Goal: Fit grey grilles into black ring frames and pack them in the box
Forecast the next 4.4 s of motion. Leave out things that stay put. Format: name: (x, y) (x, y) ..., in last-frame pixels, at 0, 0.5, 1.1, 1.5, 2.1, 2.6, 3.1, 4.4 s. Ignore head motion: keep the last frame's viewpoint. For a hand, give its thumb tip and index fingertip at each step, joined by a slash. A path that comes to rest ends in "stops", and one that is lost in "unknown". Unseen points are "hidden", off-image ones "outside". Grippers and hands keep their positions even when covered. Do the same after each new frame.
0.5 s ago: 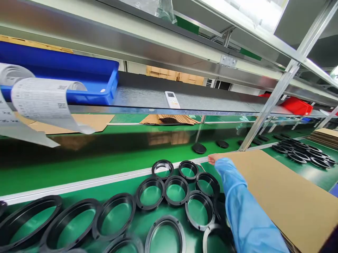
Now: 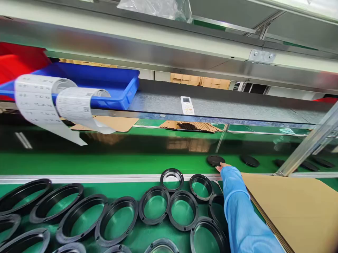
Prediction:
grey round louvered grille: (215, 161) (184, 197) hidden hidden hidden hidden hidden hidden
right hand: (216, 155)/(216, 157) (197, 210)/(207, 211) unknown

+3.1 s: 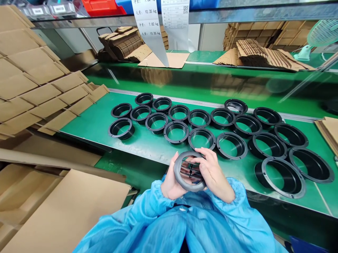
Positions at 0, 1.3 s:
grey round louvered grille: (191, 171) (200, 171)
left hand: (179, 153)/(196, 161) (191, 156)/(205, 161)
right hand: (201, 165)/(191, 163) (201, 198)/(203, 163)

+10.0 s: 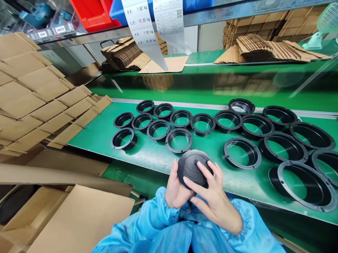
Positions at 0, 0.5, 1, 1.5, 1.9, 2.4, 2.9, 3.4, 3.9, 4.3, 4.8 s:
grey round louvered grille: (195, 170) (195, 172) (196, 174) (199, 178) (200, 172) (199, 170) (204, 172) (202, 171) (203, 177) (205, 178) (198, 174)
left hand: (178, 160)/(198, 160) (178, 162)/(199, 163) (179, 163)/(197, 164) (185, 165)/(203, 166) (183, 160)/(205, 162) (184, 160)/(201, 160) (189, 160)/(205, 159) (186, 160)/(201, 159) (190, 163)/(207, 165) (190, 163)/(209, 165) (187, 162)/(199, 162)
right hand: (197, 196)/(188, 183) (193, 192)/(185, 177) (204, 180)/(202, 162) (209, 175)/(202, 163) (218, 173)/(209, 164) (206, 187)/(202, 167) (212, 181)/(208, 164) (211, 175)/(207, 163) (211, 171)/(204, 170) (212, 171)/(204, 172) (193, 198)/(193, 172)

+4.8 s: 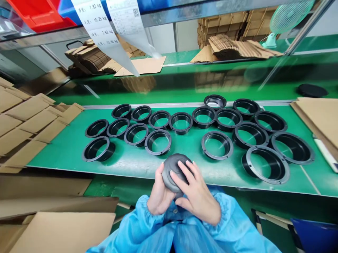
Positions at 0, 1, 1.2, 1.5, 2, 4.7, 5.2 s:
grey round louvered grille: (178, 174) (192, 153) (186, 156) (188, 152) (198, 157) hidden hidden
black ring frame: (217, 145) (217, 145) (217, 145) (217, 145) (197, 159) hidden hidden
left hand: (166, 164)/(180, 161) (171, 171)/(179, 166) (161, 171)/(165, 167) (159, 171)/(162, 168) (186, 162)/(186, 155) outside unknown
right hand: (173, 199)/(172, 172) (187, 162)/(193, 141) (182, 154)/(189, 131) (180, 151)/(184, 136) (205, 151)/(202, 149) unknown

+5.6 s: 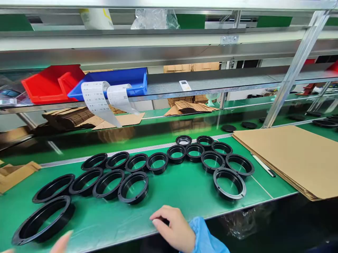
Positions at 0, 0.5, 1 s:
black ring frame: (230, 183) (207, 187) (174, 178)
right hand: (158, 222)/(152, 222) (202, 203)/(198, 195) (204, 175)/(205, 166)

